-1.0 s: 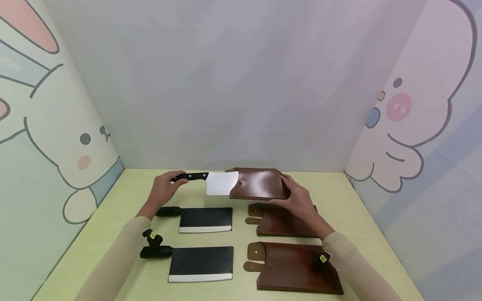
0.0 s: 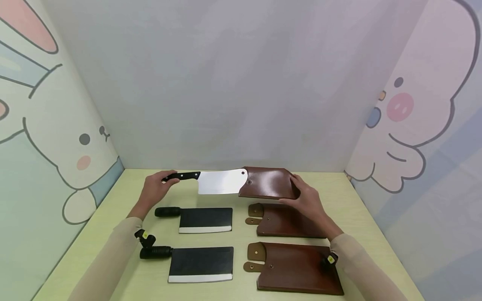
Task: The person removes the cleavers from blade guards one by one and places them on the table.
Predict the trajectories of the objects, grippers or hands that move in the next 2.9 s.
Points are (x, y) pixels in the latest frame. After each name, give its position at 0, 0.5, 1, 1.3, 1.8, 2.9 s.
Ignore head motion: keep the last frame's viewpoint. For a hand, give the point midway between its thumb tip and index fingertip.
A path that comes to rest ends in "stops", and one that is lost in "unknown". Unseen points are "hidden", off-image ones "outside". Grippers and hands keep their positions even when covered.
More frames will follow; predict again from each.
silver cleaver with black handle: (207, 180) (203, 179) (200, 180) (197, 184) (196, 186) (197, 189)
brown leather blade guard: (267, 183) (272, 182) (278, 182) (279, 183) (276, 187) (276, 190)
right hand: (287, 190) (292, 189) (298, 188) (299, 188) (296, 190) (295, 193)

